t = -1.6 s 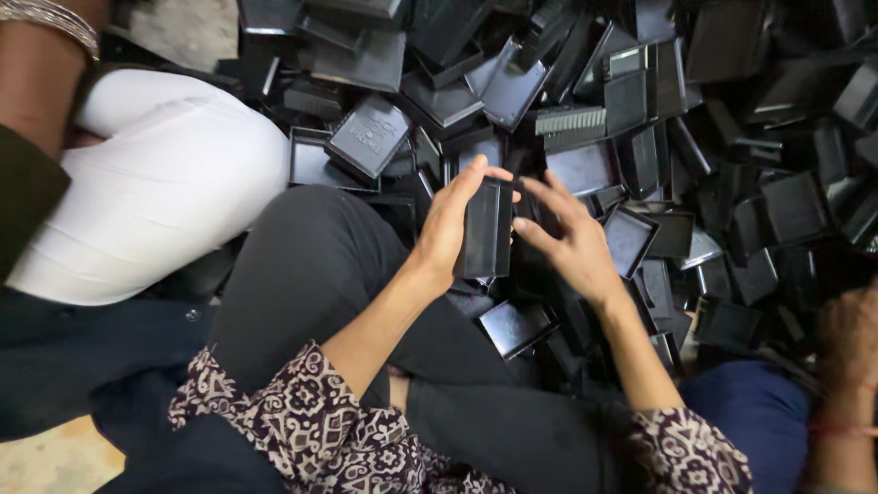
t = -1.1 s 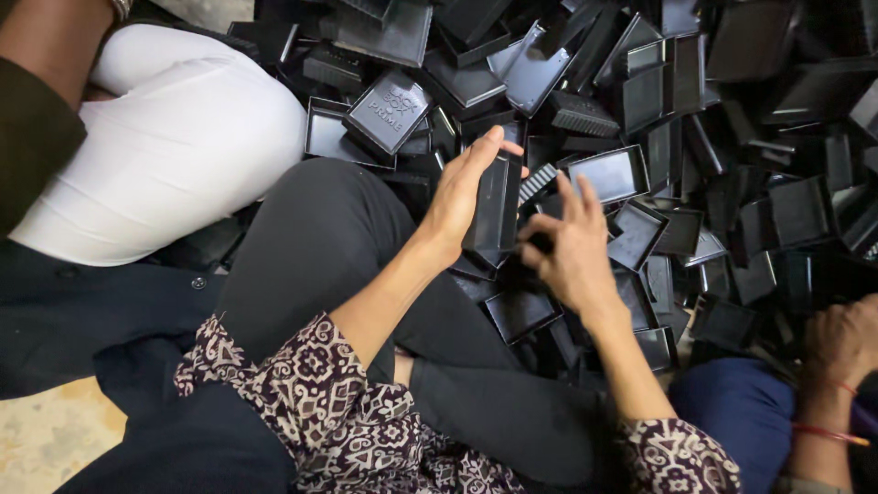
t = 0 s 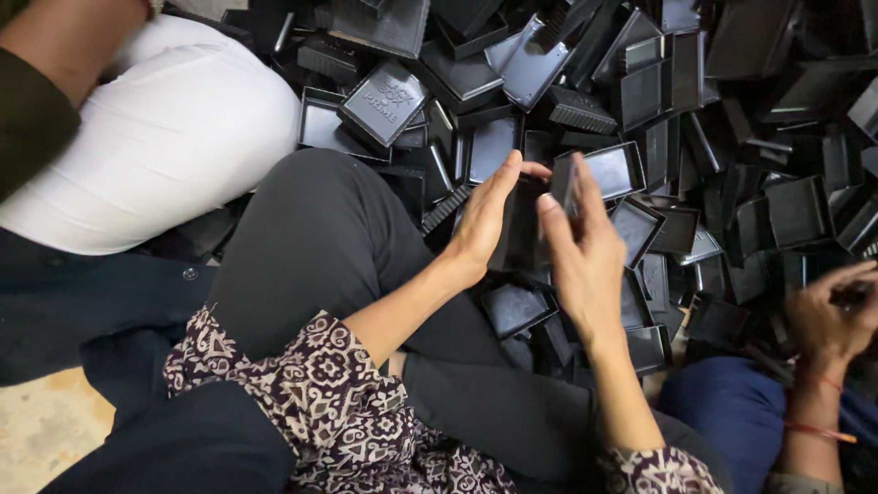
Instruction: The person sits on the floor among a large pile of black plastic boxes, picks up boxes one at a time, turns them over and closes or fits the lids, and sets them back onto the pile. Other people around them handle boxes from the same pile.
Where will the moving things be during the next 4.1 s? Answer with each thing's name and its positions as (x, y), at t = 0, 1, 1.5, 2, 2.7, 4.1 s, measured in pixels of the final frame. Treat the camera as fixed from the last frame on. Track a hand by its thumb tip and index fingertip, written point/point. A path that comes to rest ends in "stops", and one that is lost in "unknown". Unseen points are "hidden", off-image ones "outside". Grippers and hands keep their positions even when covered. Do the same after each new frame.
black plastic box base: (516, 226) (549, 178) hidden hidden hidden hidden
black plastic box lid: (560, 199) (550, 177) (485, 293) (421, 409) stops
black plastic box base: hidden hidden hidden (555, 224) (525, 191) (532, 199)
left hand: (508, 159)/(543, 177) (500, 133)/(522, 157) unknown
right hand: (540, 202)/(575, 154) (558, 210)/(576, 174) (568, 256)/(569, 230) (527, 229)/(557, 202) (548, 232)/(562, 182) (588, 215)/(625, 169)

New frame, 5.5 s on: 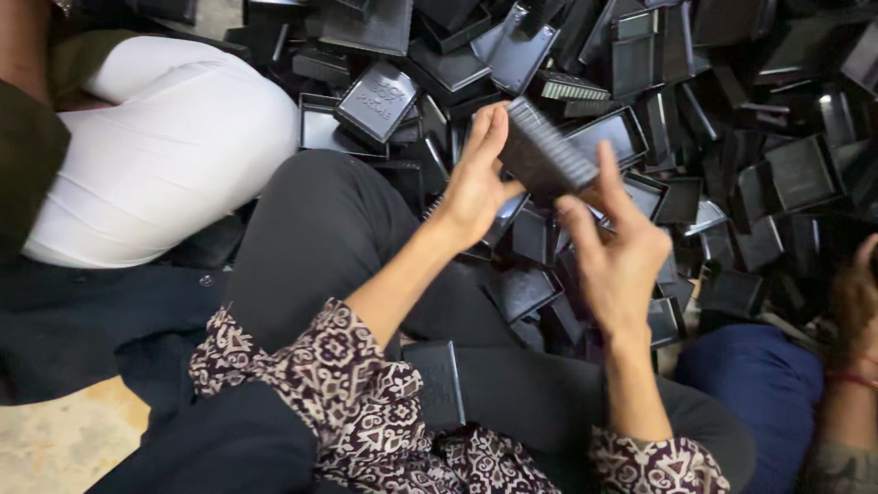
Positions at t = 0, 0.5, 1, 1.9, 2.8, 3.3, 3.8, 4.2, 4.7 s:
black plastic box base: (538, 162) (562, 181) (439, 356) hidden hidden hidden hidden hidden hidden
black plastic box lid: (551, 145) (573, 164) (437, 350) (449, 354) stops
black plastic box base: hidden hidden hidden (501, 235) (486, 221) (486, 244) (462, 201) (480, 189) (510, 179)
black plastic box lid: hidden hidden hidden hidden (612, 163) (558, 161) (537, 180) (500, 184) (520, 175)
left hand: (499, 121)/(521, 120) (529, 146)/(539, 139) (448, 74)/(477, 97) (535, 162)/(542, 144) (504, 150)/(524, 161) (514, 189)/(513, 190) (457, 127)/(484, 147) (475, 131)/(507, 153) (490, 113)/(509, 132)
right hand: (555, 208)/(595, 150) (586, 196)/(597, 186) (465, 311)/(461, 286) (515, 214)/(508, 214) (615, 158)/(628, 157) (557, 183)/(581, 149) (512, 204)/(541, 142) (490, 211)/(519, 164) (518, 213)/(548, 164)

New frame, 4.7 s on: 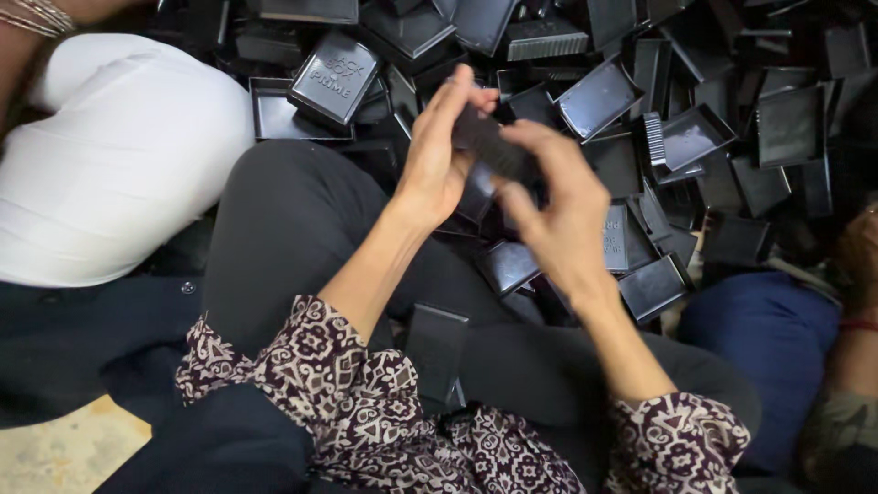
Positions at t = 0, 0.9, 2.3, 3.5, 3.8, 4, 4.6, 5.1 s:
black plastic box lid: (498, 143) (423, 371) stops
black plastic box base: hidden hidden (491, 122) (491, 130) (503, 161) (507, 162) (552, 99) (520, 281)
black plastic box lid: hidden (474, 185) (488, 191) (532, 128) (508, 143) (508, 142) (545, 90) (500, 283)
left hand: (460, 77)/(484, 96) (486, 107)/(499, 115) (489, 135)/(481, 119) (473, 84)/(507, 83) (485, 100)/(524, 98) (486, 106)/(526, 105) (473, 75)/(501, 59) (433, 28)/(487, 36)
right hand: (500, 185)/(527, 127) (589, 168)/(567, 124) (495, 220)/(508, 145) (530, 158)/(559, 85) (517, 153)/(542, 88) (517, 150)/(542, 86) (552, 139)/(577, 104) (526, 259)/(535, 253)

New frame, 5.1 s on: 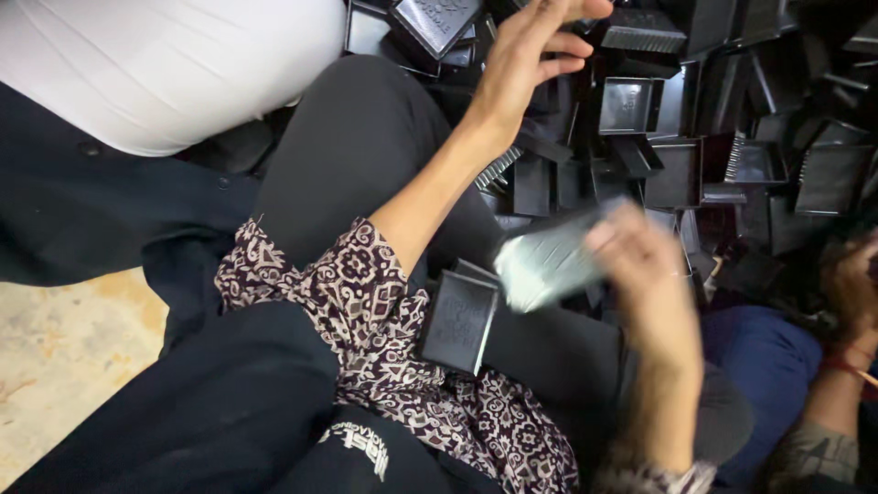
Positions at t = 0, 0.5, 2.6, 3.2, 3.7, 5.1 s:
black plastic box lid: (458, 322) (457, 289) hidden hidden hidden hidden
black plastic box base: (565, 261) (443, 357) hidden hidden hidden hidden
black plastic box lid: (560, 255) (440, 350) hidden hidden hidden hidden
left hand: outside/(604, 11) (593, 5)/(615, 54) (525, 30)/(553, 31) (535, 21)/(550, 48) (571, 57)/(582, 87) (605, 101)/(619, 60)
right hand: (580, 241)/(586, 238) (448, 355)/(476, 262) outside outside (679, 188)/(674, 174) (756, 115)/(753, 78)

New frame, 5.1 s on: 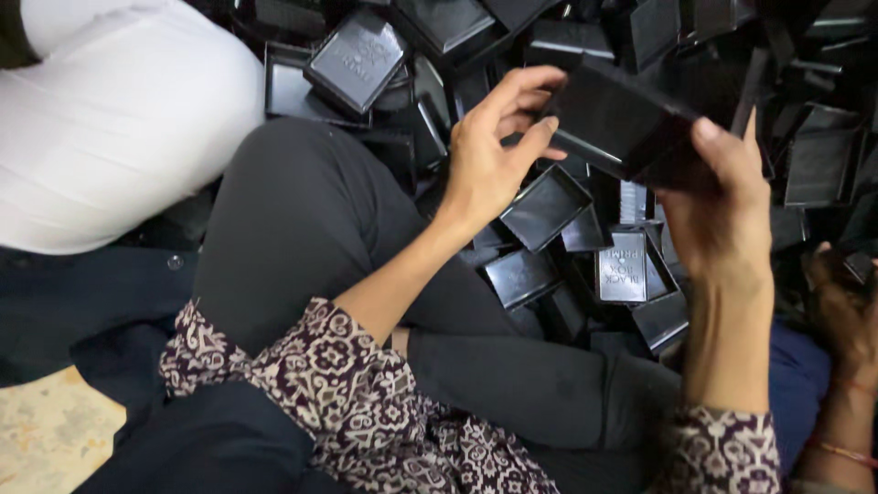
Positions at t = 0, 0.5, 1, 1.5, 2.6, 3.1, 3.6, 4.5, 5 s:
black plastic box base: (615, 117) (606, 125) (523, 169) (520, 149) hidden hidden hidden hidden hidden
black plastic box lid: (713, 117) (693, 118) (549, 149) (531, 143) (449, 315) (440, 374) stops
black plastic box base: hidden hidden hidden hidden (542, 210) (559, 196) (524, 179) (520, 184) (539, 204)
left hand: (550, 125)/(557, 82) (551, 112)/(557, 83) (511, 91)/(544, 102) (498, 85)/(548, 101) (437, 15)/(466, 33) (519, 81)/(525, 89) (562, 120)/(568, 134) (527, 108)/(551, 133) (549, 140)/(564, 158)
right hand: (705, 132)/(702, 87) (681, 163)/(700, 97) (532, 152)/(569, 101) (521, 166)/(545, 106) (489, 313)/(471, 280) (549, 203)/(562, 192) (754, 138)/(771, 124) (685, 143)/(668, 122) (714, 134)/(748, 127)

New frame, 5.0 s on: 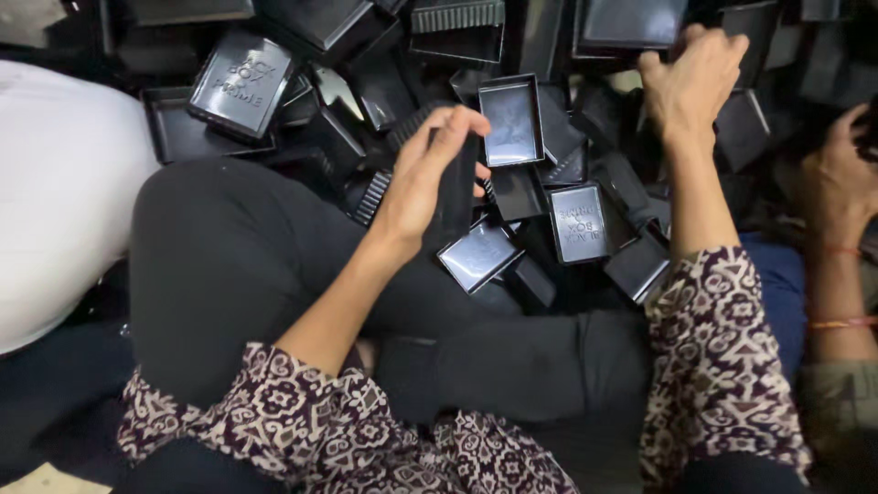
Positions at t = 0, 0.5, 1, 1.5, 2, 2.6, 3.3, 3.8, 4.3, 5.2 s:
black plastic box base: (456, 185) (446, 177) (424, 155) (418, 154) (477, 107) hidden hidden hidden hidden hidden
black plastic box lid: hidden (488, 162) (418, 144) (417, 143) (464, 89) (381, 366) (385, 372) stops
black plastic box base: hidden hidden hidden hidden hidden (624, 182) (638, 142) (468, 158) (454, 175) (445, 189)
black plastic box lid: hidden hidden hidden hidden hidden hidden hidden hidden (703, 57) (482, 152)
left hand: (455, 116)/(484, 129) (447, 94)/(480, 85) (391, 66)/(457, 61) (400, 95)/(449, 70) (423, 58)/(450, 60) (384, 61)/(406, 79) (467, 113)/(477, 118) (437, 108)/(498, 98) (433, 91)/(488, 105) (447, 96)/(496, 88)
right hand: (653, 61)/(685, 46) (500, 113)/(522, 72) (436, 153)/(460, 67) (411, 155)/(440, 74) (521, 107)/(535, 68) (420, 313)/(402, 272) (657, 120)/(664, 111) (691, 83)/(694, 79) (681, 89)/(703, 78) (467, 156)/(486, 93)

